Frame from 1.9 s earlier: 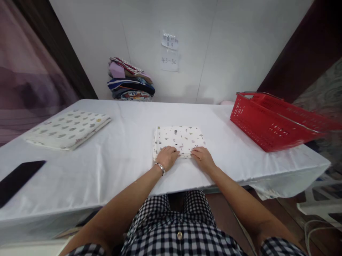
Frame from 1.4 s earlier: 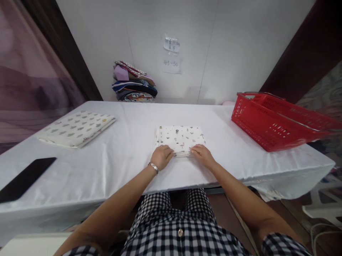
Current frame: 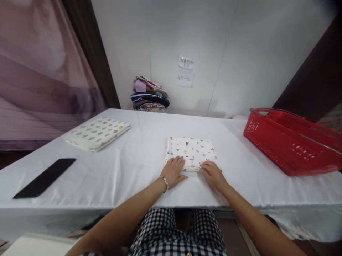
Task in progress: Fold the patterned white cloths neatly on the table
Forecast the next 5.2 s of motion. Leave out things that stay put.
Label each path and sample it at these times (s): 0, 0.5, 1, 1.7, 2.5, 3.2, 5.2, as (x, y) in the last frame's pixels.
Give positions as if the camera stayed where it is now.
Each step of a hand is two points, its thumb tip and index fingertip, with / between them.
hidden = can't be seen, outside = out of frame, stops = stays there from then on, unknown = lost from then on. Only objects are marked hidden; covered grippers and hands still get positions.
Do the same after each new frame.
left hand: (187, 174)/(186, 160) (168, 162)/(171, 161) (171, 150)/(167, 147) (171, 151)/(169, 149) (172, 152)/(169, 150) (170, 142)/(171, 146) unknown
right hand: (202, 167)/(198, 165) (183, 168)/(182, 158) (183, 168)/(182, 158) (178, 144)/(176, 141) (169, 142)/(172, 142) (175, 139)/(173, 141) (193, 147)/(192, 143)

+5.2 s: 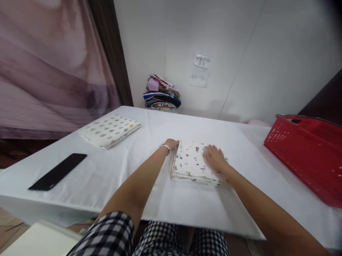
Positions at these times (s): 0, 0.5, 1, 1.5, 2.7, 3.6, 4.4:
white cloth with small colorful prints: (199, 161) (203, 162) (204, 164) (204, 163) (199, 162) (204, 127) (199, 162)
right hand: (205, 154)/(204, 149) (190, 173)/(187, 164) (185, 184)/(179, 171) (190, 188)/(186, 175) (219, 148)/(222, 145) (233, 127)/(240, 113) (234, 185)/(223, 172)

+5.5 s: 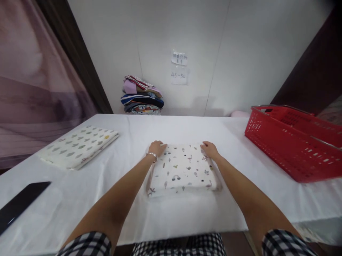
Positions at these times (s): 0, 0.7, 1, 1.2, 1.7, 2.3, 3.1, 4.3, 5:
white cloth with small colorful prints: (183, 167) (182, 168) (182, 168) (179, 168) (182, 167) (187, 167) (186, 166) (189, 160) (189, 159)
left hand: (165, 145)/(163, 145) (177, 154)/(174, 146) (177, 154)/(174, 146) (177, 154)/(174, 147) (171, 149)/(169, 147) (164, 162)/(161, 163) (161, 173)/(161, 160) (180, 177)/(181, 179) (181, 178)/(181, 178)
right hand: (202, 145)/(202, 143) (187, 155)/(186, 146) (187, 155)/(187, 147) (188, 154)/(188, 147) (210, 177)/(214, 165) (187, 160)/(187, 151) (187, 203)/(184, 187) (207, 179)/(203, 177) (209, 177)/(205, 176)

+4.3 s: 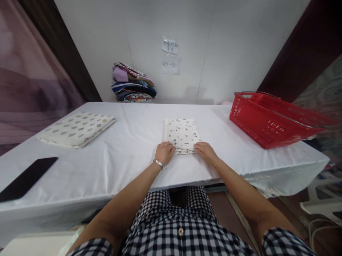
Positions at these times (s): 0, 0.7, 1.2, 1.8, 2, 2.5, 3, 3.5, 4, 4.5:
left hand: (174, 148)/(176, 150) (175, 148)/(175, 150) (177, 148)/(175, 149) (177, 149)/(177, 148) (176, 146)/(176, 148) (175, 147)/(175, 150) (182, 149)/(184, 150) (183, 147)/(182, 148) (181, 146)/(183, 147) (185, 148)/(185, 149)

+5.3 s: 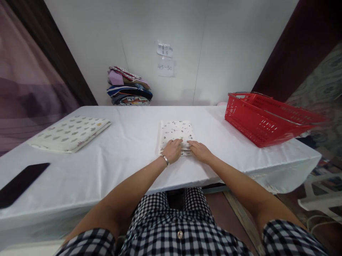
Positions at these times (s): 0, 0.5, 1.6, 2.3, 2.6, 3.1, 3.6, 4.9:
left hand: (180, 150)/(182, 149) (180, 151)/(182, 152) (182, 151)/(182, 152) (181, 151)/(185, 149) (180, 151)/(184, 149) (179, 151)/(184, 148) (186, 149)/(186, 149) (195, 149)/(198, 148)
right hand: (192, 150)/(189, 150) (191, 152)/(188, 151) (192, 151)/(186, 146) (192, 151)/(188, 147) (195, 150)/(192, 149) (197, 152)/(192, 147) (200, 152)/(197, 147) (200, 151)/(196, 146)

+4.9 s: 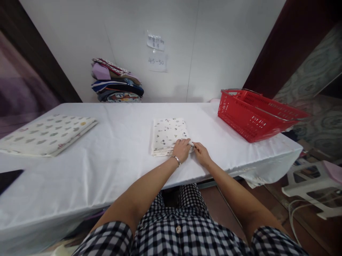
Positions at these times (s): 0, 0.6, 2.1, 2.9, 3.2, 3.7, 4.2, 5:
left hand: (189, 147)/(192, 146) (190, 148)/(190, 148) (188, 147)/(189, 143) (186, 146)/(189, 142) (184, 148)/(187, 145) (175, 148)/(178, 147) (157, 148)/(163, 145) (157, 150)/(153, 144)
right hand: (194, 148)/(190, 143) (194, 148)/(192, 142) (190, 150)/(190, 146) (191, 148)/(189, 144) (192, 150)/(190, 146) (192, 149)/(190, 145) (191, 149)/(187, 146) (175, 153)/(172, 149)

